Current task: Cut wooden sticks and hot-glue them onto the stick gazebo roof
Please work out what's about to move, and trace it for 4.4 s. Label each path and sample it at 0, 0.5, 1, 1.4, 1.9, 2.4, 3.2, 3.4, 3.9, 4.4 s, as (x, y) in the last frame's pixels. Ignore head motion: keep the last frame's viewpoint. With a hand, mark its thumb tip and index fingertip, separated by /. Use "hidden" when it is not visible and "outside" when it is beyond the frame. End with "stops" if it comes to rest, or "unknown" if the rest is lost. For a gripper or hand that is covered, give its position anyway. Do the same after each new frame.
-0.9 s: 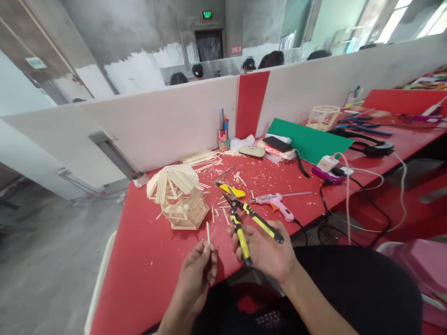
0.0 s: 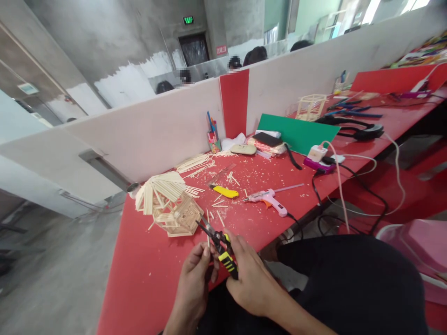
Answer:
yellow and black cutting snips: (221, 247) (222, 248) (223, 248) (220, 250) (220, 251) (217, 252) (217, 253) (226, 238) (225, 256) (225, 256)
short wooden stick: (208, 242) (210, 245) (205, 242) (207, 247) (207, 247) (205, 245) (204, 245) (200, 242) (197, 243) (165, 252)
left hand: (214, 246)/(216, 254) (216, 249)/(218, 259) (212, 248)/(214, 257) (211, 250)/(212, 261) (205, 246)/(204, 238) (204, 247)/(205, 240) (205, 247)/(204, 242) (202, 244)/(202, 242) (197, 247)/(200, 249) (165, 257)/(174, 260)
right hand: (236, 279)/(227, 232) (233, 277)/(222, 240) (237, 279)/(228, 238) (238, 282)/(227, 241) (237, 284)/(227, 241) (232, 286)/(224, 241) (230, 280)/(221, 252) (234, 263)/(230, 234) (197, 236)/(197, 235) (160, 239)/(164, 239)

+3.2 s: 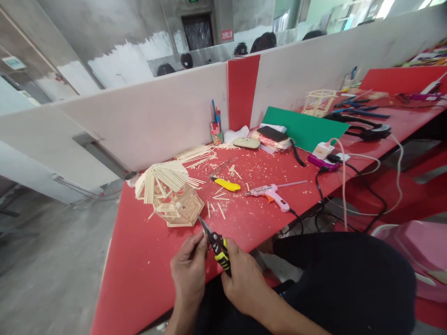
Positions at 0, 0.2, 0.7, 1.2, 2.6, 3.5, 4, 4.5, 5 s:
yellow and black cutting snips: (217, 245) (226, 230) (224, 248) (224, 248) (224, 248) (224, 248) (225, 229) (237, 222) (220, 238)
short wooden stick: (205, 236) (201, 233) (198, 235) (166, 242) (142, 208) (143, 225) (200, 239) (200, 233) (205, 220)
left hand: (205, 239)/(204, 233) (203, 235)/(202, 233) (198, 238)/(201, 240) (165, 247)/(174, 251) (136, 208)/(147, 213) (140, 230)/(149, 242) (202, 240)/(205, 247) (205, 233)/(202, 226) (211, 225)/(205, 218)
right hand: (229, 271)/(221, 244) (233, 255)/(231, 227) (199, 227)/(199, 226) (160, 229)/(165, 230) (149, 205)/(141, 194) (152, 221)/(148, 213) (221, 250)/(227, 222) (246, 238)/(236, 225) (240, 274)/(226, 231)

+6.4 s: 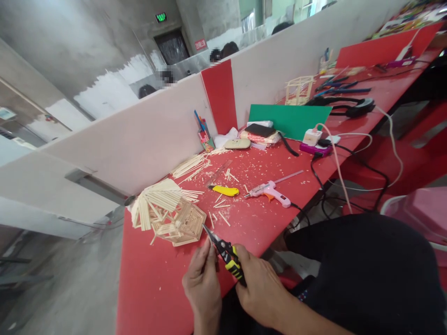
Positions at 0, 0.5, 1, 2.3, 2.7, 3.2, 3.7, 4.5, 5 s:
yellow and black cutting snips: (226, 252) (234, 234) (253, 234) (253, 234) (253, 234) (253, 234) (243, 228) (236, 246) (235, 247)
short wooden stick: (210, 241) (208, 239) (180, 252) (141, 235) (140, 235) (147, 258) (207, 247) (216, 246) (218, 250)
right hand: (244, 281)/(231, 249) (249, 257)/(242, 224) (181, 245)/(179, 242) (148, 237)/(138, 224) (147, 238)/(137, 225) (176, 247)/(162, 237) (252, 257)/(247, 224) (263, 281)/(234, 237) (257, 280)/(233, 238)

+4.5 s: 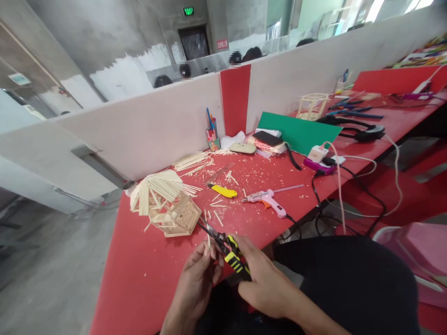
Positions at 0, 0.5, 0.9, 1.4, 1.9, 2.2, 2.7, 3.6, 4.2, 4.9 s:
yellow and black cutting snips: (226, 247) (224, 247) (221, 249) (221, 250) (233, 229) (230, 236) stops
short wooden stick: (209, 242) (209, 245) (209, 243) (202, 244) (192, 241) (177, 244) (131, 221) (141, 217) stops
left hand: (214, 247)/(214, 257) (211, 247)/(214, 248) (211, 244)/(211, 243) (206, 245)/(206, 245) (193, 245)/(194, 252) (178, 246)/(181, 252) (130, 222)/(139, 229) (136, 219)/(144, 227) (136, 218)/(145, 225) (142, 220)/(152, 233)
right hand: (248, 283)/(227, 237) (242, 281)/(225, 238) (238, 280)/(228, 240) (235, 276)/(220, 248) (241, 248)/(238, 221) (175, 235)/(175, 241) (143, 224)/(129, 211) (146, 217)/(139, 205) (150, 214)/(141, 202) (153, 216)/(141, 207)

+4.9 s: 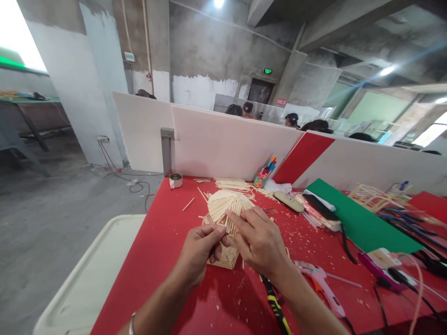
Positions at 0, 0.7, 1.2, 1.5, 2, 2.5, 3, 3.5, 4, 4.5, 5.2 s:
pink hot glue gun: (318, 275) (318, 275) (318, 275) (318, 273) (290, 217) (276, 204) (274, 203) (275, 203) (276, 203) (267, 214) (267, 219)
short wooden stick: (226, 222) (231, 228) (228, 226) (224, 226) (224, 239) (225, 234) (226, 233) (226, 233) (227, 229) stops
left hand: (227, 226)/(227, 244) (234, 234)/(232, 249) (231, 235)/(230, 245) (229, 237)/(224, 237) (226, 248)/(223, 255) (224, 246)/(225, 253) (224, 245)/(226, 251) (226, 245)/(226, 254) (229, 242)/(227, 253) (228, 240)/(226, 249) (230, 239)/(229, 247)
right hand: (238, 229)/(227, 212) (243, 236)/(232, 216) (300, 249)/(295, 232) (328, 290)/(327, 284) (286, 245)/(293, 218) (277, 220)/(289, 205) (279, 220)/(286, 206) (281, 219)/(286, 204) (281, 219)/(286, 204) (276, 228)/(278, 213) (279, 233)/(276, 218)

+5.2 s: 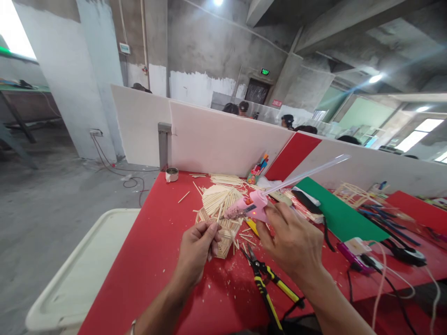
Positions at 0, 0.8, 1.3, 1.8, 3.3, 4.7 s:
pink hot glue gun: (253, 205) (290, 214) (300, 259) stops
short wooden stick: (219, 215) (219, 215) (220, 213) (220, 212) (221, 213) (223, 206)
left hand: (221, 223)/(220, 232) (222, 218)/(220, 227) (222, 216)/(219, 227) (222, 217)/(217, 228) (220, 217)/(223, 232) (221, 217)/(228, 210)
right hand: (263, 216)/(262, 205) (281, 227)/(291, 222) (295, 262)/(301, 268) (225, 220)/(217, 205) (227, 217)/(221, 202) (232, 216)/(221, 203)

